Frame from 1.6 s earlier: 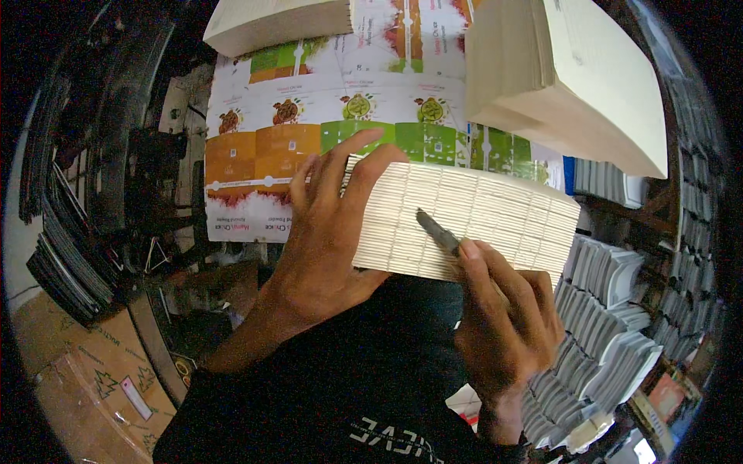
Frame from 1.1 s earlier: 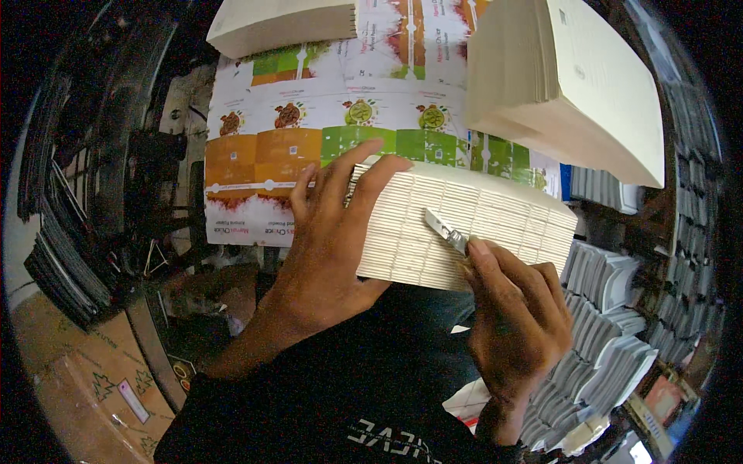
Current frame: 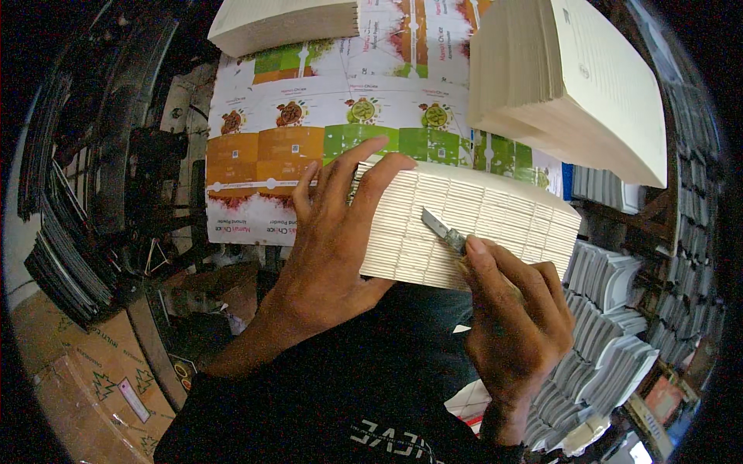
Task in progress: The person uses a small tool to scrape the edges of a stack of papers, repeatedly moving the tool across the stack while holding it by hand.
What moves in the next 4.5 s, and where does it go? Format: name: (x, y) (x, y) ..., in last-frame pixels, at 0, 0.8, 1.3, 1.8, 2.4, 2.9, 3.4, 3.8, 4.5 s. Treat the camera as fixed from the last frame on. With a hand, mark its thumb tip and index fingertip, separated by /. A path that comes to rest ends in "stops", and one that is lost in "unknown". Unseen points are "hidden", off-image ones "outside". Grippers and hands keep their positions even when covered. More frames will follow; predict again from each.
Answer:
utility knife with yellow handle: (461, 242) (461, 244) (468, 232) (462, 231) (463, 227) (583, 221) (554, 213) (577, 235) (577, 235)
stack of sewn cream paper: (461, 227) (464, 230) (464, 227) (463, 228) (463, 227) (460, 226) (469, 219) (464, 203) (457, 208)
left hand: (395, 256)/(406, 154) (401, 254)/(404, 157) (400, 252)/(404, 154) (399, 253)/(405, 155) (399, 252)/(405, 156) (401, 248)/(402, 153) (409, 251)/(448, 140) (442, 256)/(460, 152) (457, 217)/(458, 152)
right hand: (474, 285)/(470, 242) (472, 295)/(472, 242) (480, 268)/(476, 234) (475, 267)/(471, 231) (477, 276)/(473, 224) (571, 254)/(587, 223) (554, 217)/(565, 206) (470, 272)/(482, 245) (462, 275)/(469, 259)

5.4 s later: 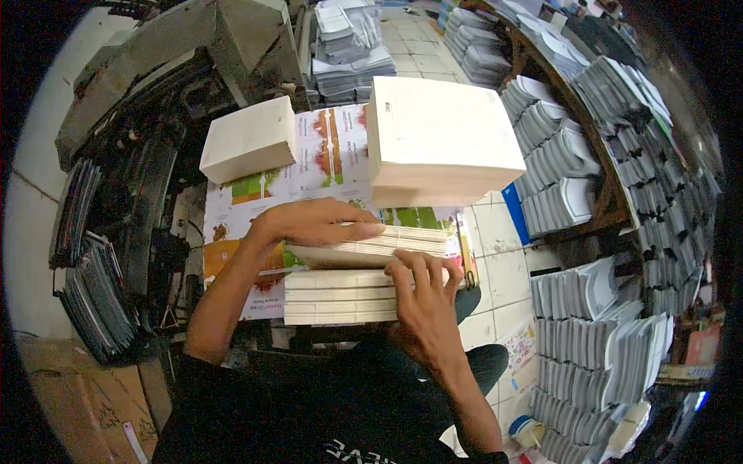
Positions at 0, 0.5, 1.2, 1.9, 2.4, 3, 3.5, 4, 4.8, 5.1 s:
stack of sewn cream paper: (362, 274) (367, 263) (360, 264) (373, 265) (375, 258) (335, 291) (318, 283) (290, 264) (246, 117) (245, 120)
left hand: (374, 225)/(372, 228) (375, 216)/(373, 216) (372, 201)/(362, 212) (323, 311)/(297, 258) (323, 282)/(308, 244) (279, 313)/(278, 291) (258, 319)/(287, 317) (254, 279)/(266, 267) (221, 123)/(221, 122) (354, 136)/(362, 154)
right hand: (395, 293)/(390, 262) (393, 299)/(388, 273) (390, 304)/(418, 237) (409, 305)/(443, 243) (409, 284)/(431, 245) (375, 293)/(396, 281) (353, 300)/(379, 290) (354, 325)/(382, 281) (443, 273)/(445, 261) (496, 209)/(509, 188)

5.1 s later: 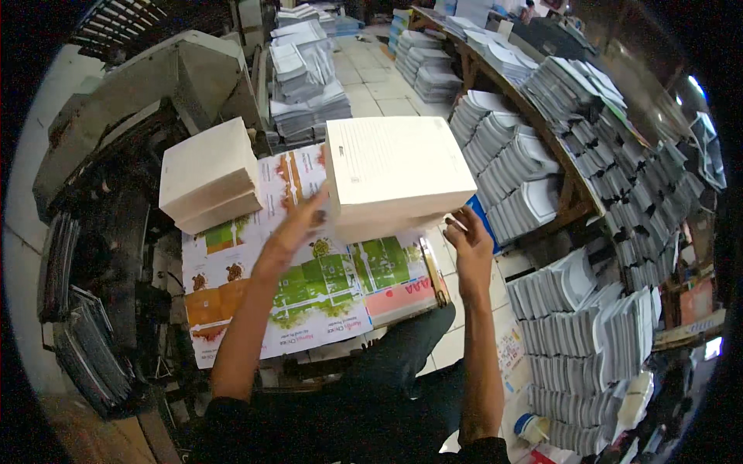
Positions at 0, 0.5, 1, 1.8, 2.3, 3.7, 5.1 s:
utility knife with yellow handle: (434, 274) hidden hidden (435, 277) (426, 345) (424, 339) (421, 327)
stack of sewn cream paper: (397, 171) (375, 206) (373, 251) (349, 296) stops
left hand: (311, 181)/(321, 195) (331, 243)/(320, 244) (256, 231)/(306, 237) (334, 331)/(340, 274) (365, 338)/(344, 272) (355, 333)/(345, 277) (349, 332)/(344, 278)
right hand: (453, 228)/(463, 206) (438, 264)/(427, 246) (397, 282)/(412, 260) (435, 285)/(443, 275) (439, 365)/(427, 321) (432, 352)/(416, 319) (426, 332)/(414, 308)

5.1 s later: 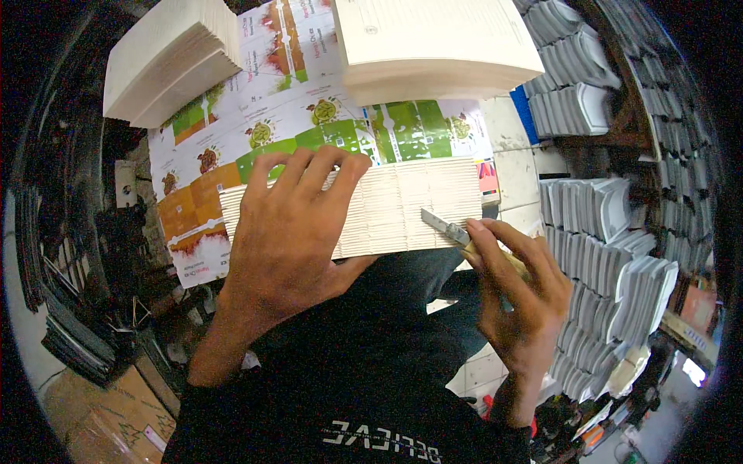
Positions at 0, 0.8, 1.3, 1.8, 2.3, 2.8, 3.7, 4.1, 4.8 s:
utility knife with yellow handle: (467, 241) (459, 210) (464, 224) (463, 215) (459, 205) (454, 198) (400, 246) (423, 250) (414, 247)
stack of sewn cream paper: (358, 211) (358, 208) (357, 212) (361, 214) (360, 207) (365, 199) (355, 194) (357, 201) (358, 203)
left hand: (363, 243)/(359, 160) (366, 242)/(357, 161) (368, 243)/(360, 162) (369, 247)/(363, 166) (376, 238)/(361, 159) (371, 238)/(362, 153) (348, 227)/(300, 160) (350, 239)/(301, 167) (347, 240)/(301, 169)
right hand: (477, 260)/(470, 226) (469, 242)/(468, 193) (475, 252)/(470, 206) (478, 238)/(472, 195) (478, 230)/(465, 196) (471, 224)/(465, 184) (434, 296)/(403, 243) (445, 278)/(425, 245) (436, 274)/(416, 248)

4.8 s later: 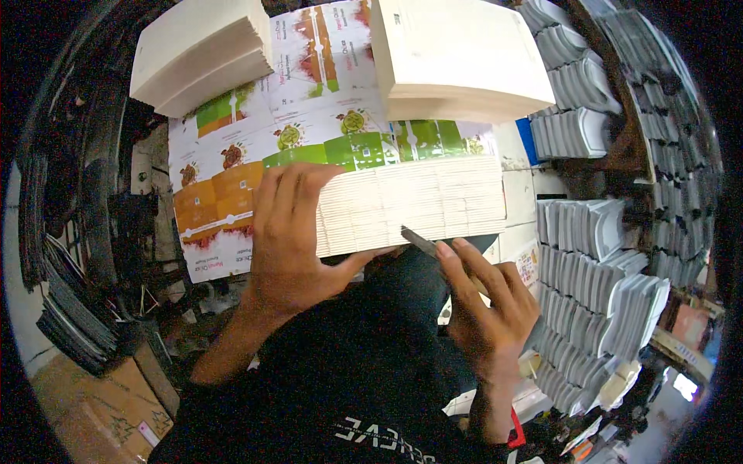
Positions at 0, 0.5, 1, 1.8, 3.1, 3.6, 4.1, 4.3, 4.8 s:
utility knife with yellow handle: (435, 252) (432, 245) (427, 233) (437, 233) (426, 215) (432, 212) (459, 207) (402, 263) (396, 265)
stack of sewn cream paper: (389, 209) (385, 211) (386, 213) (384, 213) (381, 218) stops
left hand: (373, 243)/(341, 172) (365, 242)/(337, 176) (372, 244)/(339, 177) (375, 249)/(340, 179) (374, 252)/(338, 183) (376, 250)/(337, 182) (374, 253)/(332, 182) (358, 255)/(310, 184) (357, 252)/(313, 185)
right hand: (452, 277)/(440, 251) (454, 273)/(439, 242) (454, 274)/(435, 229) (461, 268)/(438, 228) (454, 247)/(431, 213) (465, 268)/(436, 203) (471, 240)/(462, 206) (437, 299)/(412, 251) (425, 304)/(397, 261)

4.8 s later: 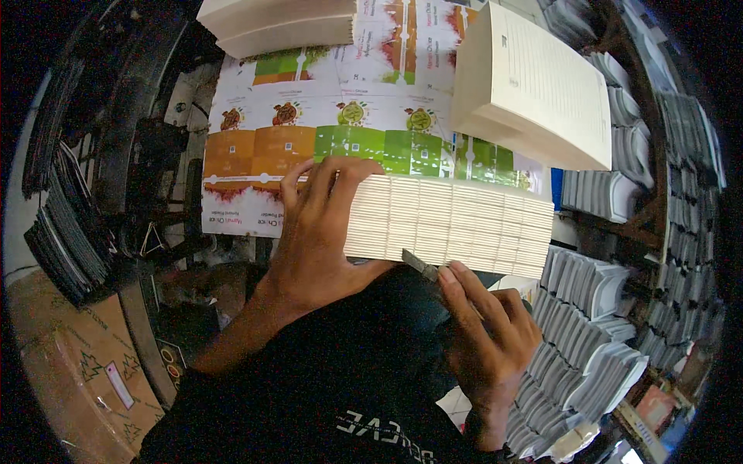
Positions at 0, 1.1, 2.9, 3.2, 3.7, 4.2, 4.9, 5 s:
utility knife with yellow handle: (435, 275) (437, 259) (435, 236) (441, 222) (432, 223) (541, 217) (517, 206) (533, 225)
stack of sewn cream paper: (430, 223) (431, 219) (432, 222) (431, 221) (430, 221) (414, 218) (455, 203) (454, 207)
left hand: (395, 250)/(378, 171) (399, 249)/(379, 169) (396, 254)/(380, 174) (395, 253)/(377, 172) (392, 254)/(376, 172) (393, 255)/(373, 173) (436, 248)/(458, 154) (435, 253)/(458, 155)
right hand: (450, 319)/(442, 272) (461, 290)/(444, 258) (465, 276)/(446, 236) (469, 264)/(453, 224) (455, 273)/(443, 222) (536, 235)/(555, 201) (521, 216)/(537, 199) (533, 236)/(561, 222)

